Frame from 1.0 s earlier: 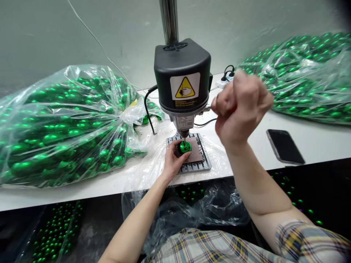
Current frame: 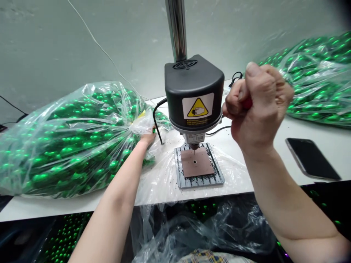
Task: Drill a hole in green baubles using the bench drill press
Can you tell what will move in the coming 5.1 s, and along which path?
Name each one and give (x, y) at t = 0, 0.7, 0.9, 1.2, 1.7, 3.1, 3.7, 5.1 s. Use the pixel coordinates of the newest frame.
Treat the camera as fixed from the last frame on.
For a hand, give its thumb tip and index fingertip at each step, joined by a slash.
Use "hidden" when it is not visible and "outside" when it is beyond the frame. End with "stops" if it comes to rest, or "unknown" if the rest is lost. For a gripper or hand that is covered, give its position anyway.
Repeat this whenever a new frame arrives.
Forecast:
drill press feed lever with red knob: (243, 103) (244, 103) (246, 104) (247, 102) (248, 103) (238, 139) (246, 126) (241, 98)
shiny green bauble: hidden (163, 158) (182, 160) (190, 157) (194, 157) (196, 158) (195, 157) hidden
left hand: (157, 132)/(157, 128) (160, 157)/(162, 151) (186, 167)/(178, 153) (196, 163)/(191, 150) (200, 163)/(194, 150) (202, 163)/(195, 150) (201, 162)/(194, 150) (161, 126)/(160, 125)
right hand: (248, 65)/(252, 101) (250, 63)/(251, 100) (259, 58)/(253, 100) (266, 57)/(246, 99) (273, 59)/(251, 100) (241, 144)/(249, 159) (256, 100)/(249, 136) (242, 61)/(243, 99)

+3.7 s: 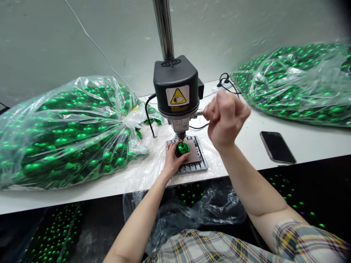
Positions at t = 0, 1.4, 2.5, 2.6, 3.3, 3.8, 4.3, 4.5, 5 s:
drill press feed lever with red knob: (214, 113) (210, 92) (213, 91) (212, 92) (213, 111) (210, 124) (210, 126) (211, 94) (211, 95)
shiny green bauble: hidden (151, 124) (182, 148) (184, 149) (184, 149) (184, 149) (184, 149) (181, 159) hidden
left hand: (189, 153)/(183, 142) (153, 121)/(152, 120) (186, 153)/(180, 143) (187, 155)/(182, 144) (188, 153)/(181, 144) (188, 153)/(182, 144) (188, 154)/(182, 144) (187, 164)/(180, 156) (147, 139)/(149, 136)
right hand: (218, 93)/(217, 121) (209, 65)/(212, 93) (223, 49)/(215, 90) (221, 51)/(214, 90) (216, 87)/(218, 118) (214, 124)/(221, 141) (214, 126)/(219, 142) (215, 56)/(215, 95) (209, 62)/(216, 92)

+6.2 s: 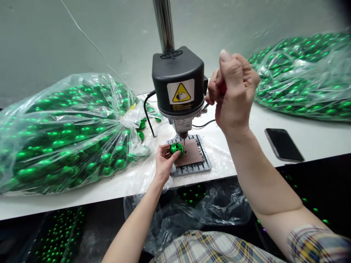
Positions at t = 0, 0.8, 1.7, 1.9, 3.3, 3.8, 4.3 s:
drill press feed lever with red knob: (220, 89) (220, 88) (220, 112) (220, 118) (218, 89) stops
shiny green bauble: (177, 150) (184, 148) (185, 149) (186, 149) (173, 171) hidden hidden
left hand: (179, 151)/(170, 146) (190, 154)/(184, 143) (192, 152)/(183, 143) (192, 152)/(183, 143) (184, 177)/(174, 165) (142, 136)/(145, 134) (150, 119)/(147, 118)
right hand: (228, 41)/(225, 85) (227, 40)/(223, 84) (225, 87)/(228, 120) (224, 108)/(228, 133) (219, 52)/(222, 86) (219, 59)/(220, 90) (218, 58)/(221, 89)

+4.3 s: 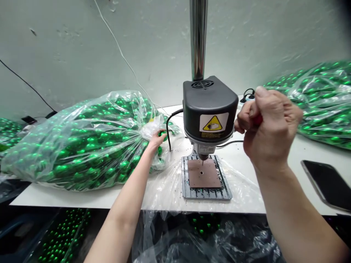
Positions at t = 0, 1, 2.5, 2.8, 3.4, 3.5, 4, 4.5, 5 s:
drill press feed lever with red knob: (254, 120) (257, 121) (256, 143) (253, 151) (245, 154) (246, 156) (260, 121) stops
shiny green bauble: (163, 135) (195, 166) (204, 170) (204, 171) (205, 170) (205, 171) (201, 223) hidden hidden
shiny green bauble: hidden hidden hidden hidden hidden hidden (168, 149) (168, 144) (177, 166)
left hand: (170, 133)/(167, 131) (197, 168)/(193, 160) (210, 178)/(201, 162) (210, 178)/(201, 162) (210, 178)/(201, 162) (210, 177)/(201, 162) (211, 236)/(203, 209) (174, 141)/(172, 139) (173, 160)/(170, 151)
right hand: (257, 93)/(258, 121) (277, 80)/(260, 118) (263, 123)/(263, 154) (261, 148)/(267, 170) (244, 165)/(257, 180) (248, 165)/(259, 181) (266, 86)/(258, 121) (263, 92)/(260, 121) (267, 91)/(260, 120)

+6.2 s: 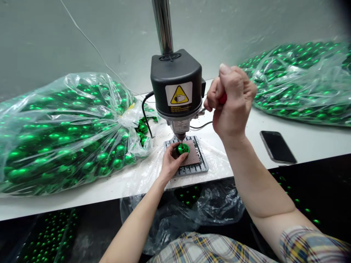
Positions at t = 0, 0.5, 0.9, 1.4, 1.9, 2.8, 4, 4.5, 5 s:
drill press feed lever with red knob: (220, 99) (216, 120) (214, 126) (222, 103) (219, 95) (220, 94) (221, 101) (217, 121) (214, 125)
shiny green bauble: hidden hidden hidden hidden (138, 131) (160, 149) (183, 150) stops
left hand: (188, 153)/(181, 143) (188, 153)/(181, 143) (187, 153)/(180, 144) (187, 154)/(179, 146) (145, 141)/(150, 136) (160, 149)/(155, 142) (188, 155)/(181, 145) stops
right hand: (222, 62)/(226, 100) (223, 115)/(225, 138) (216, 131)/(222, 145) (220, 75)/(221, 111) (221, 57)/(221, 96) (224, 56)/(224, 93) (224, 64)/(225, 103) (221, 113)/(227, 135) (219, 125)/(225, 143)

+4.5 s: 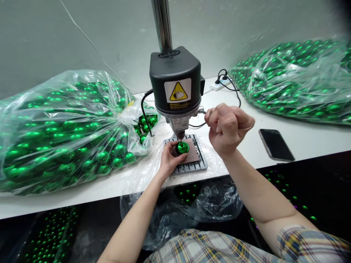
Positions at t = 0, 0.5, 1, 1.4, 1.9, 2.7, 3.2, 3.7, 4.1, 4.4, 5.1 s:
drill press feed lever with red knob: (216, 118) (213, 122) (216, 87) (216, 88) (217, 87) (217, 88) (217, 87) (217, 86) (217, 86) (216, 87) (217, 117)
shiny green bauble: (183, 148) (182, 148) (176, 181) (180, 218) hidden hidden hidden hidden hidden hidden hidden
shiny green bauble: hidden hidden hidden hidden (146, 141) (166, 147) (176, 144) (181, 145) (182, 148) stops
left hand: (188, 153)/(180, 143) (188, 154)/(180, 143) (186, 189)/(185, 176) (149, 137)/(149, 135) (139, 132)/(146, 134) (167, 144)/(160, 142) (182, 149)/(174, 139) (188, 151)/(178, 142) stops
right hand: (219, 109)/(226, 132) (218, 122)/(224, 140) (217, 42)/(219, 87) (218, 48)/(217, 88) (221, 43)/(218, 86) (238, 33)/(218, 86) (242, 31)/(219, 85) (243, 29)/(219, 85) (242, 32)/(219, 85) (242, 29)/(220, 85) (221, 103)/(222, 131)

